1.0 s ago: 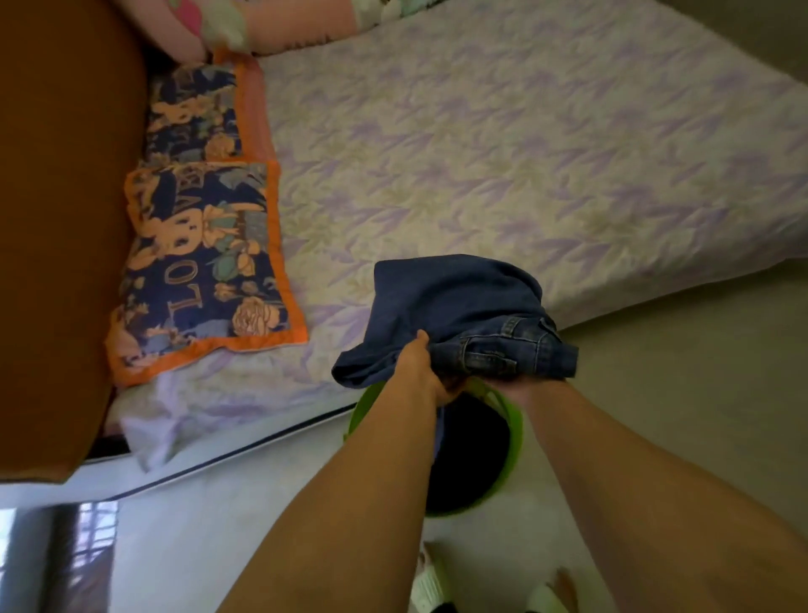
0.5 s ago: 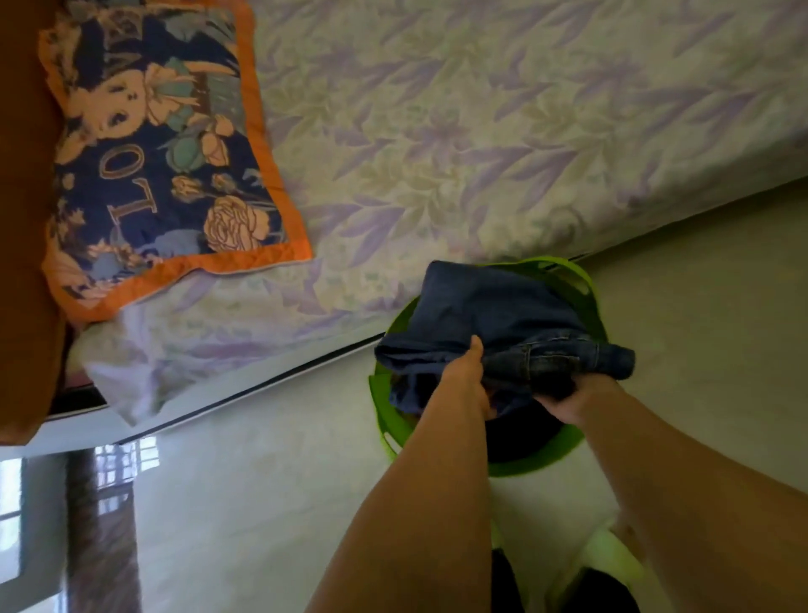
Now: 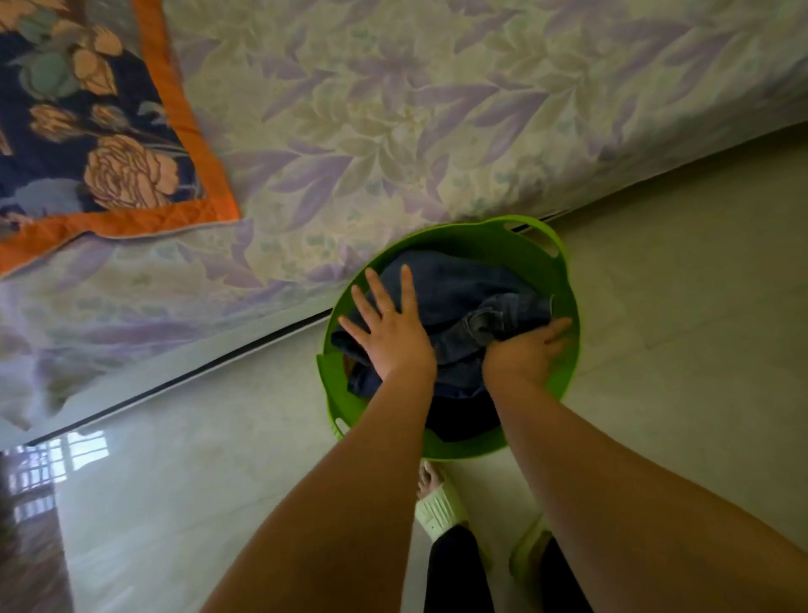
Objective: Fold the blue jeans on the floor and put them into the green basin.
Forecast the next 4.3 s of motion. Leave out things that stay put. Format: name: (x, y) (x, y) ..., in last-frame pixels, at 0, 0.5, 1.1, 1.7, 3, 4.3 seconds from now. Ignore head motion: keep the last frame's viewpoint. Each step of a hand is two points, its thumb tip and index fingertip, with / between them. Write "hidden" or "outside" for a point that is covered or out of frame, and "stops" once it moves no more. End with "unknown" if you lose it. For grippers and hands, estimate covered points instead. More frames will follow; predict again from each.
folded blue jeans: (448, 310) (450, 326) (452, 321) (425, 312) (189, 431) (189, 431)
green plastic basin: (451, 339) (451, 339) (451, 339) (451, 339) (410, 363) (109, 491)
left hand: (402, 328)/(396, 265) (423, 379)/(437, 329) (434, 373)/(437, 313) (485, 331)/(458, 289) (521, 323)/(496, 295) (207, 518)/(206, 521)
right hand: (508, 341)/(562, 318) (462, 371)/(477, 317) (459, 360)/(471, 309) (487, 296)/(488, 282) (519, 293)/(499, 306) (180, 482)/(187, 487)

